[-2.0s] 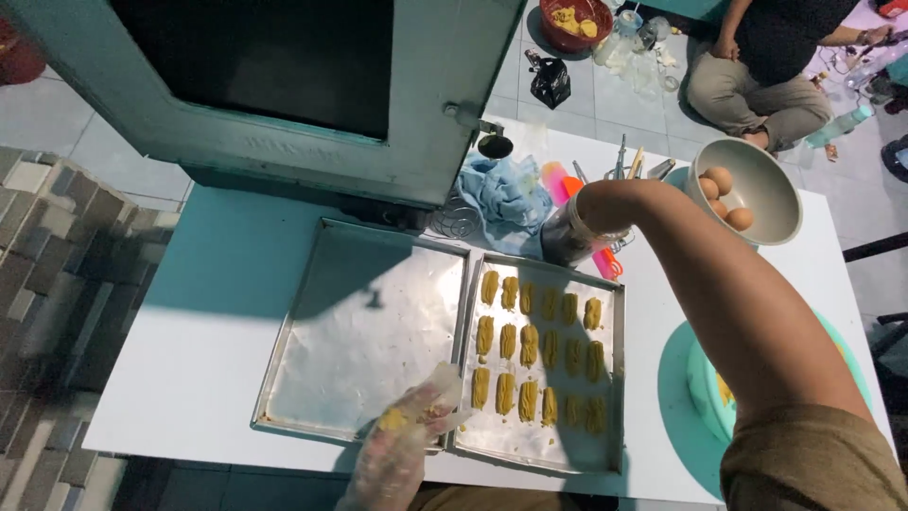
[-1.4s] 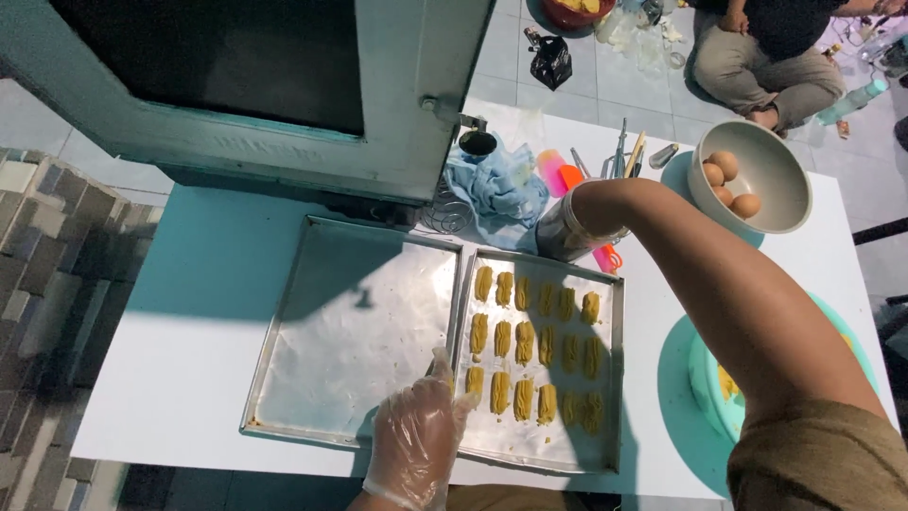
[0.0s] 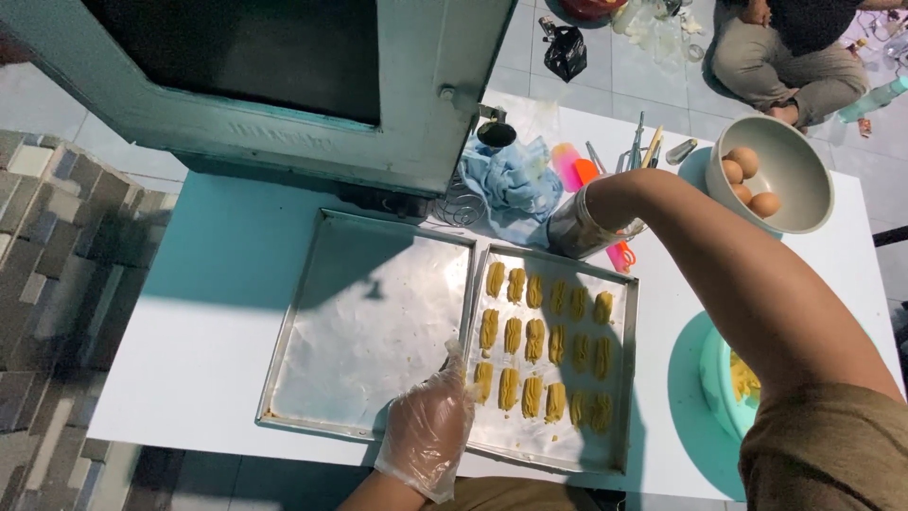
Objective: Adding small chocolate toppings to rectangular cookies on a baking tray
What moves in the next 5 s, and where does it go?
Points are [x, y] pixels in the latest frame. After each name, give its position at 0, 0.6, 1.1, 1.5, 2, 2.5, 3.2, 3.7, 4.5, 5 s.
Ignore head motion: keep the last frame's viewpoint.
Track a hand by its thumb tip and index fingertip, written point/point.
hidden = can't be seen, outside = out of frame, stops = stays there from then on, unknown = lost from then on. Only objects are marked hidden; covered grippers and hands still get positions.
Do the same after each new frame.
handful of chocolate chips: hidden [593, 204] [620, 190] [601, 227] [511, 305] [513, 356] [448, 405] [429, 407] stops
left hand: [468, 398]/[455, 340] [479, 396]/[461, 342] [508, 319]/[507, 292] [522, 234]/[563, 226] [504, 278]/[539, 266] [493, 323]/[522, 302] [426, 386]/[455, 365] [404, 391]/[428, 365] stops
right hand: [571, 245]/[588, 251] [611, 213]/[592, 213] [626, 207]/[615, 190] [611, 228]/[590, 213] [535, 321]/[521, 316] [547, 361]/[532, 351] [631, 398]/[639, 383] [625, 399]/[629, 392] [627, 450]/[614, 413] [618, 435]/[604, 413]

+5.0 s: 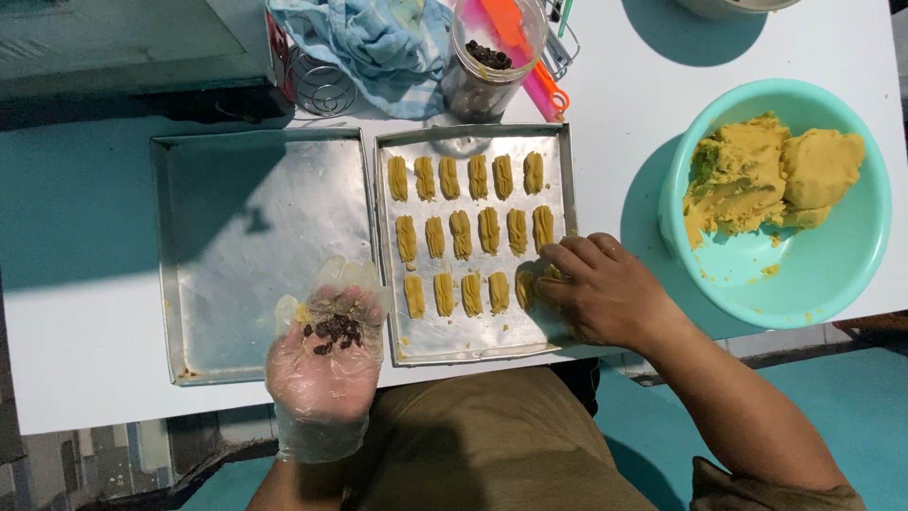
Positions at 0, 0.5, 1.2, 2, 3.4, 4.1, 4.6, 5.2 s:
handful of chocolate chips: [336, 331] [335, 331] [339, 332] [337, 336] [344, 336] [334, 336] [325, 342] [303, 343]
left hand: [297, 326]/[331, 291] [296, 325]/[328, 290] [300, 329]/[335, 291] [299, 331]/[329, 294] [309, 333]/[336, 299] [297, 335]/[328, 299] [279, 335]/[308, 297] [264, 343]/[297, 305]
right hand: [562, 304]/[546, 285] [600, 294]/[567, 268] [591, 313]/[561, 270] [585, 338]/[565, 309] [569, 350]/[552, 322] [502, 367]/[478, 334] [450, 368]/[424, 337] [618, 278]/[603, 249]

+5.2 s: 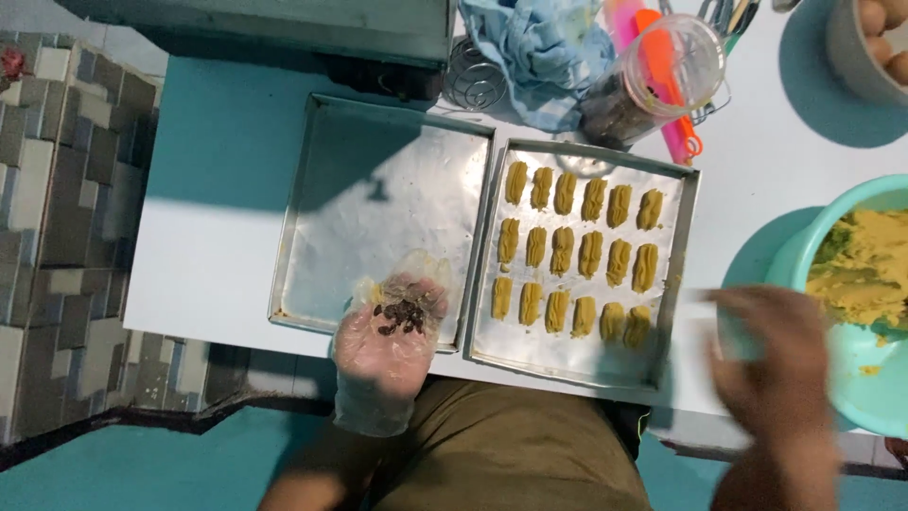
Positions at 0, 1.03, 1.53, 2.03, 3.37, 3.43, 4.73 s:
handful of chocolate chips: [400, 315] [434, 316] [436, 313] [449, 307] [477, 329] [481, 326] [397, 316]
left hand: [368, 306]/[402, 279] [404, 304]/[440, 273] [406, 301]/[443, 270] [408, 289]/[457, 243] [424, 287]/[513, 290] [409, 288]/[508, 276] [329, 301]/[403, 261]
right hand: [718, 337]/[711, 304] [890, 336]/[893, 348] [864, 331]/[872, 316] [826, 337]/[829, 316] [493, 315]/[502, 291] [516, 289]/[522, 268] [527, 205]/[530, 189]

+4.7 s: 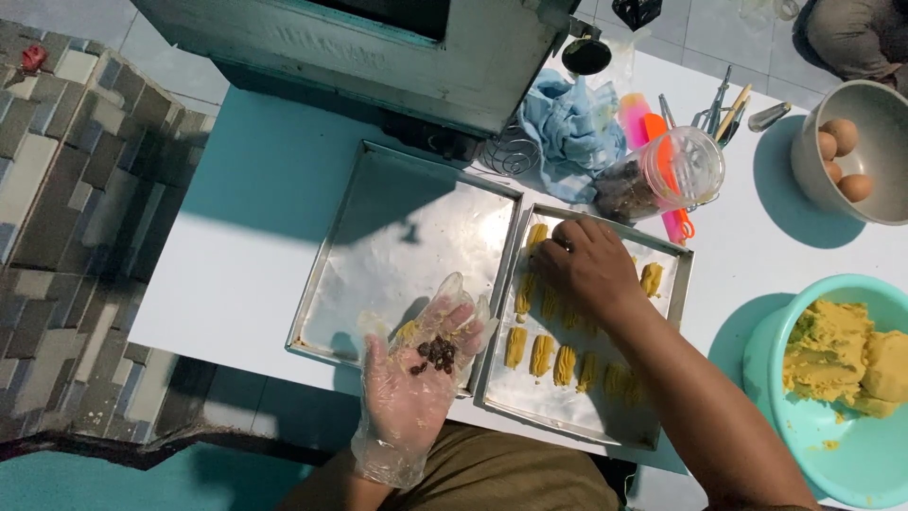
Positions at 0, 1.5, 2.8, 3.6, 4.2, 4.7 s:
handful of chocolate chips: [436, 353] [434, 351] [514, 374] [516, 368] [483, 360] [473, 352]
left hand: [372, 333]/[445, 301] [375, 332]/[446, 300] [468, 344]/[542, 316] [460, 341]/[539, 318] [420, 339]/[488, 302] [411, 334]/[477, 298]
right hand: [543, 262]/[547, 248] [554, 262]/[556, 239] [518, 374]/[535, 358] [535, 358]/[540, 351] [579, 269]/[579, 260] [581, 266]/[579, 245]

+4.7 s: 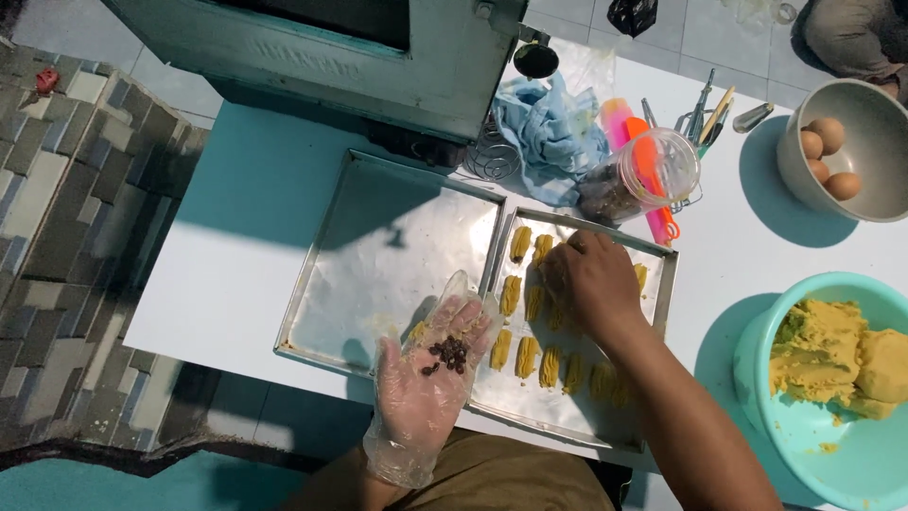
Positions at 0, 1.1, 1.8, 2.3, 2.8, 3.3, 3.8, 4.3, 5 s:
handful of chocolate chips: [448, 353] [450, 356] [500, 360] [510, 371] [507, 368] [503, 371] [469, 357] [459, 352] [456, 350]
single chocolate chip: hidden hidden hidden hidden hidden [541, 339] [583, 273] [558, 271] [555, 272]
left hand: [387, 336]/[453, 300] [387, 338]/[457, 303] [440, 336]/[515, 304] [454, 347]/[530, 315] [456, 345]/[528, 312] [446, 344]/[523, 313] [404, 340]/[469, 302] [396, 335]/[469, 298] [392, 334]/[466, 296]
right hand: [565, 270]/[563, 249] [559, 270]/[563, 260] [536, 373]/[536, 360] [530, 369]/[538, 356] [528, 366]/[543, 368] [554, 348]/[552, 349] [589, 281]/[583, 270] [581, 281]/[576, 262] [578, 275]/[580, 257]

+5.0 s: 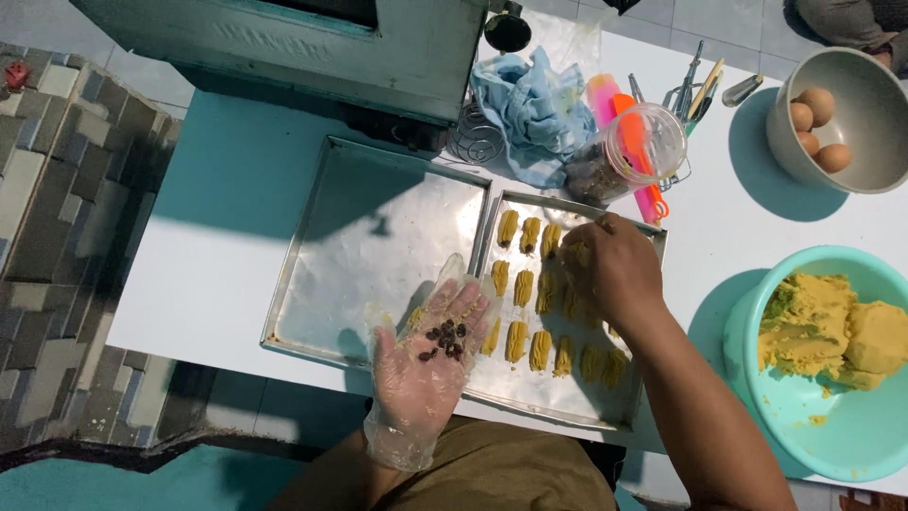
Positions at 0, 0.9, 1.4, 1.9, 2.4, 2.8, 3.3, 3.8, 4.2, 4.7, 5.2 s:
handful of chocolate chips: [445, 339] [452, 338] [504, 361] [511, 366] [473, 346] [461, 345] [457, 343] [457, 343] [461, 345] [500, 344] [529, 352]
single chocolate chip: hidden hidden hidden [534, 366] [647, 277] [593, 266] [581, 266] [584, 262] [589, 267] stops
left hand: [380, 326]/[455, 285] [387, 320]/[463, 283] [438, 334]/[520, 301] [448, 338]/[524, 306] [399, 328]/[485, 287] [388, 329]/[471, 288] [386, 325]/[466, 287] [386, 326]/[467, 286] [390, 329]/[470, 287] [436, 319]/[517, 288] [471, 321]/[549, 296]
right hand: [570, 259]/[571, 241] [568, 286]/[572, 275] [530, 361]/[532, 341] [543, 369]/[543, 357] [644, 276]/[640, 279] [602, 275]/[591, 264] [590, 268]/[582, 259] [590, 263]/[592, 256] [604, 263]/[603, 253] [629, 325]/[627, 309] [564, 353]/[563, 337]

